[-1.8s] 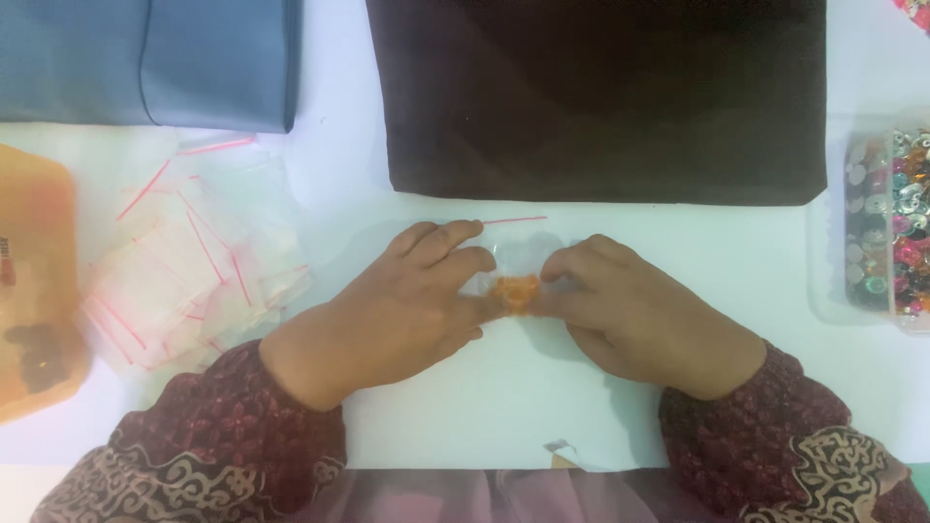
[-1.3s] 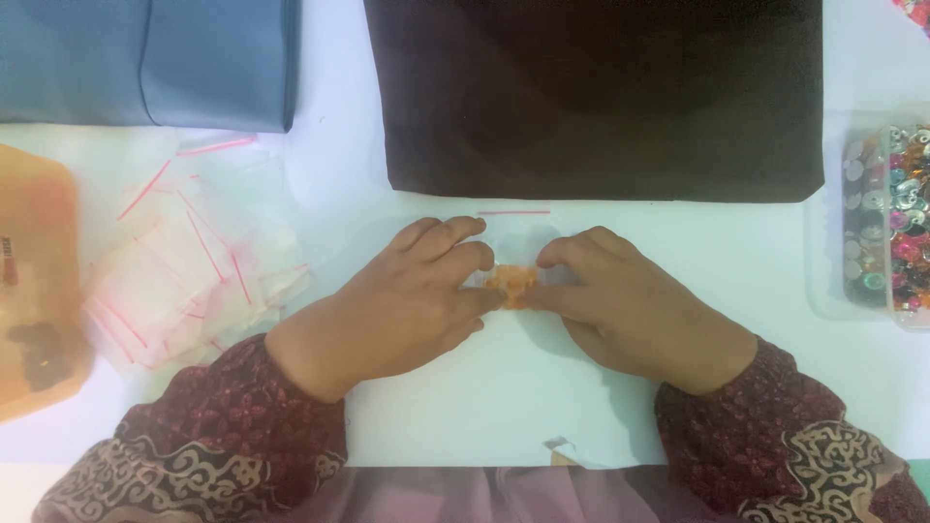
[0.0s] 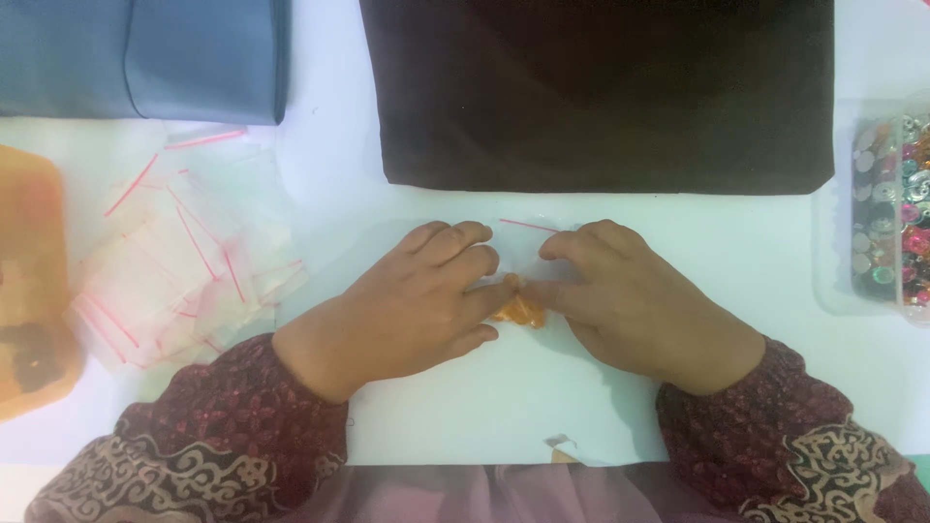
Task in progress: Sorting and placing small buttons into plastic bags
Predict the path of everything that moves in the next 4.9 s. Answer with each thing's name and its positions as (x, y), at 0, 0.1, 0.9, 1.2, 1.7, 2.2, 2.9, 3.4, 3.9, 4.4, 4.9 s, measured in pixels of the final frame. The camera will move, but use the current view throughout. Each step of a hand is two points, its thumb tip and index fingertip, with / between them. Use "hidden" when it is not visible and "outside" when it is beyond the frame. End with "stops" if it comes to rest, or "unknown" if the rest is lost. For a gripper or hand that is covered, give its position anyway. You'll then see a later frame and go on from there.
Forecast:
left hand: (494, 330)/(512, 282) (496, 337)/(511, 284) (495, 345)/(499, 312) (488, 335)/(510, 282) (503, 348)/(524, 266) (486, 305)/(499, 274) (485, 305)/(490, 288) (473, 289)/(494, 275) (473, 301)/(492, 283) (487, 265)/(489, 256) (494, 259)/(498, 249)
right hand: (570, 285)/(524, 290) (557, 292)/(518, 288) (573, 305)/(533, 317) (571, 291)/(530, 291) (581, 277)/(534, 268) (590, 280)/(540, 275) (615, 281)/(570, 280) (590, 257)/(541, 272) (605, 253)/(560, 254) (554, 247)/(549, 228) (535, 259)/(528, 235)

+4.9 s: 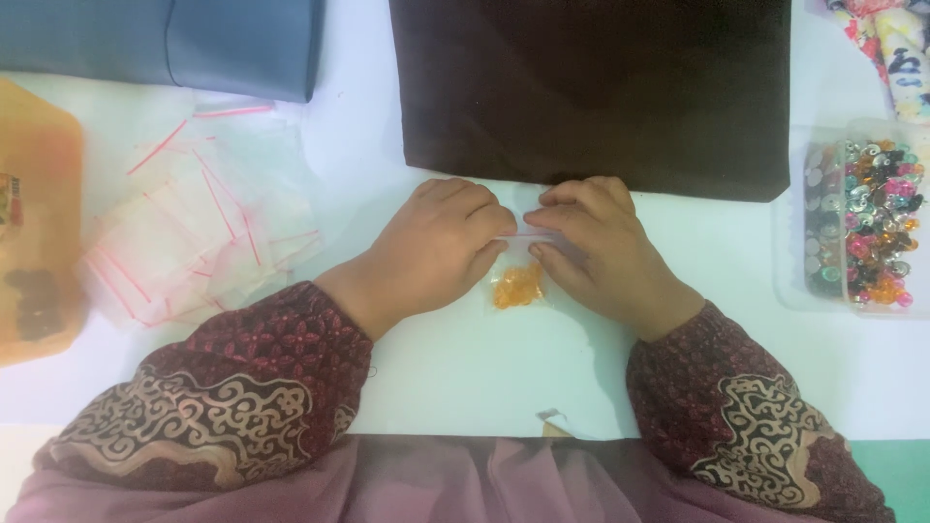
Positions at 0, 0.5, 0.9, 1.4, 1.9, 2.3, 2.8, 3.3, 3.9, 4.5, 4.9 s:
small zip bag of orange buttons: (519, 266) (513, 265) (516, 255) (516, 250) (533, 223) (524, 212) (527, 209) (529, 211) (527, 220) (530, 234) (330, 381)
left hand: (500, 242)/(504, 232) (496, 236)/(511, 216) (497, 227)/(509, 207) (499, 232)/(509, 198) (512, 277)/(523, 184) (506, 258)/(517, 180) (502, 243)/(519, 181) (497, 236)/(519, 190) (498, 221)/(509, 215) (496, 229)/(520, 223) (259, 411)/(292, 387)
right hand: (537, 244)/(532, 220) (538, 249)/(535, 200) (528, 261)/(530, 189) (530, 261)/(534, 180) (546, 245)/(576, 166) (542, 248)/(574, 156) (545, 244)/(579, 153) (551, 237)/(580, 151) (547, 239)/(578, 154) (554, 242)/(572, 239) (379, 352)/(371, 337)

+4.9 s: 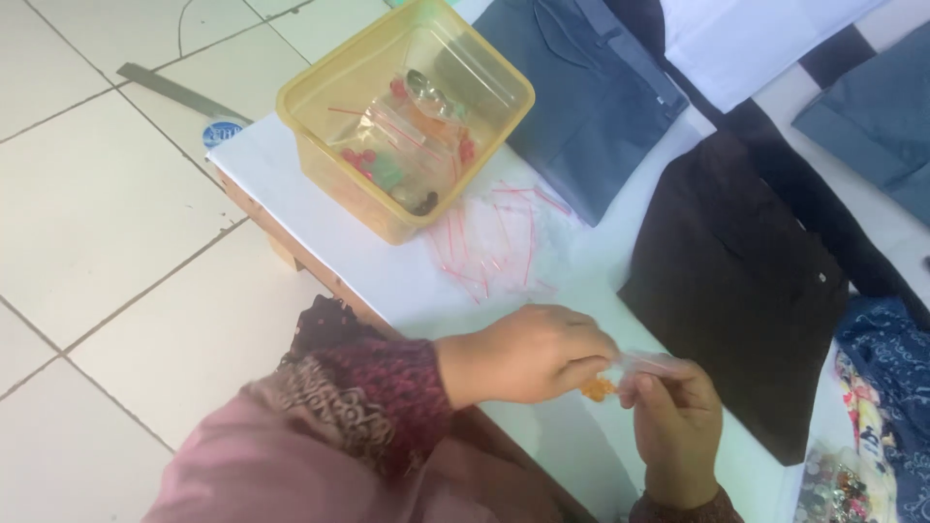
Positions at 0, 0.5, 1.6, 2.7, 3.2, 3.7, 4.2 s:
small zip bag of orange buttons: (620, 375) (426, 118) hidden hidden hidden hidden hidden
left hand: (606, 361)/(612, 362) (405, 90)/(390, 102) (471, 452)/(496, 407) outside outside outside outside
right hand: (643, 380)/(646, 368) (462, 122)/(475, 87) (585, 442)/(597, 425) outside/(857, 519) outside outside/(832, 511) outside/(860, 510)

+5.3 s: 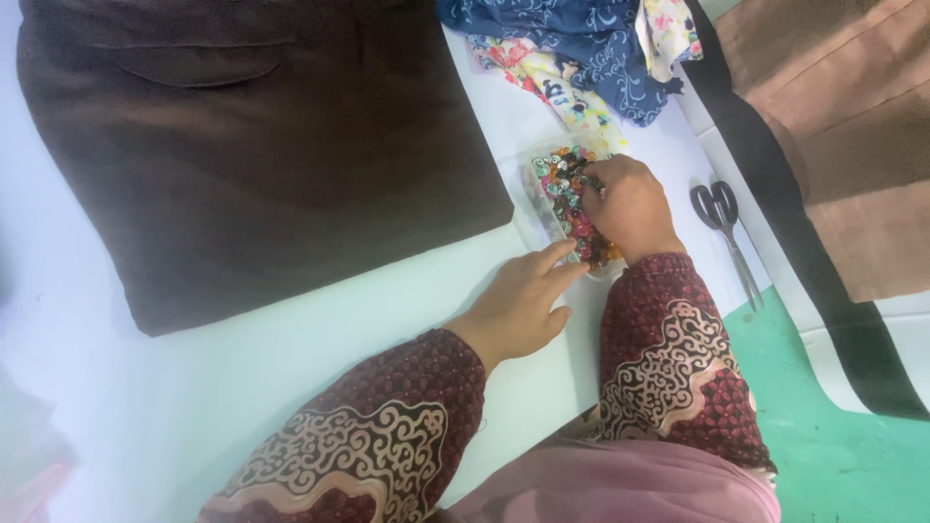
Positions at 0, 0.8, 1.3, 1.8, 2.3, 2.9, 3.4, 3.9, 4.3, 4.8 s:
translucent green button: hidden (469, 273) (430, 308) (391, 343) stops
left hand: (563, 307)/(583, 269) (468, 300)/(463, 255) (355, 370)/(361, 337) (361, 372)/(373, 325) (358, 365)/(369, 324) (361, 370)/(375, 331) (404, 340)/(417, 318) (584, 211)/(581, 209) (583, 190)/(577, 197) (575, 196)/(577, 188)
right hand: (589, 187)/(587, 172) (469, 278)/(464, 261) (384, 361)/(396, 352) (484, 252)/(470, 247) (581, 211)/(564, 188) (584, 204)/(567, 186) (613, 199)/(594, 183) (627, 186)/(616, 188) (657, 177)/(638, 181) (652, 179)/(634, 175)

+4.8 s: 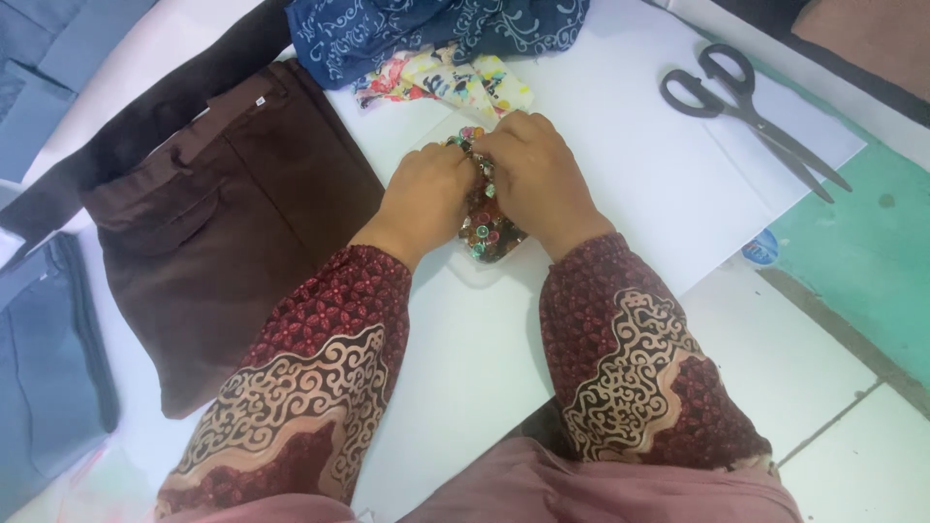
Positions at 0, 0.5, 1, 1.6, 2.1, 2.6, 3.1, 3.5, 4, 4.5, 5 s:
left hand: (457, 193)/(457, 184) (343, 273)/(344, 276) (291, 370)/(291, 365) (298, 386)/(310, 382) (301, 391)/(313, 381) (294, 398)/(297, 370) (293, 386)/(293, 359) (364, 331)/(370, 304) (406, 237)/(407, 201) (320, 327)/(319, 295) (273, 383)/(276, 364)
right hand: (498, 145)/(477, 151) (463, 166)/(443, 182) (286, 344)/(275, 356) (316, 359)/(307, 368) (308, 368)/(314, 374) (285, 365)/(279, 370) (349, 204)/(333, 213) (425, 180)/(409, 171) (428, 188)/(418, 187) (327, 245)/(317, 256) (304, 363)/(284, 374)

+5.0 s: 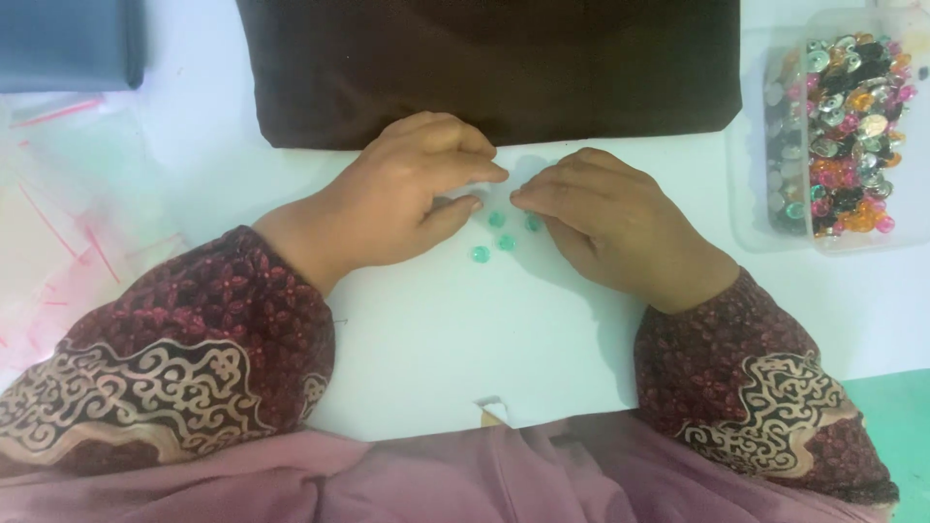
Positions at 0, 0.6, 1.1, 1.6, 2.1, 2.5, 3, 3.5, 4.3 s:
translucent green button: (533, 222) (515, 232) (524, 227) stops
left hand: (478, 197)/(502, 178) (484, 218)/(498, 204) (489, 238)/(503, 213) (490, 246)/(513, 207) (478, 221)/(503, 197) (479, 220)/(500, 201) (474, 218)/(497, 202) (476, 224)/(497, 209) (473, 226)/(498, 210)
right hand: (540, 202)/(517, 202) (535, 227)/(497, 202) (538, 221)/(510, 211) (569, 200)/(546, 204) outside (861, 136)/(821, 90) (841, 171)/(812, 161) (839, 174)/(813, 173) (824, 203)/(780, 198)

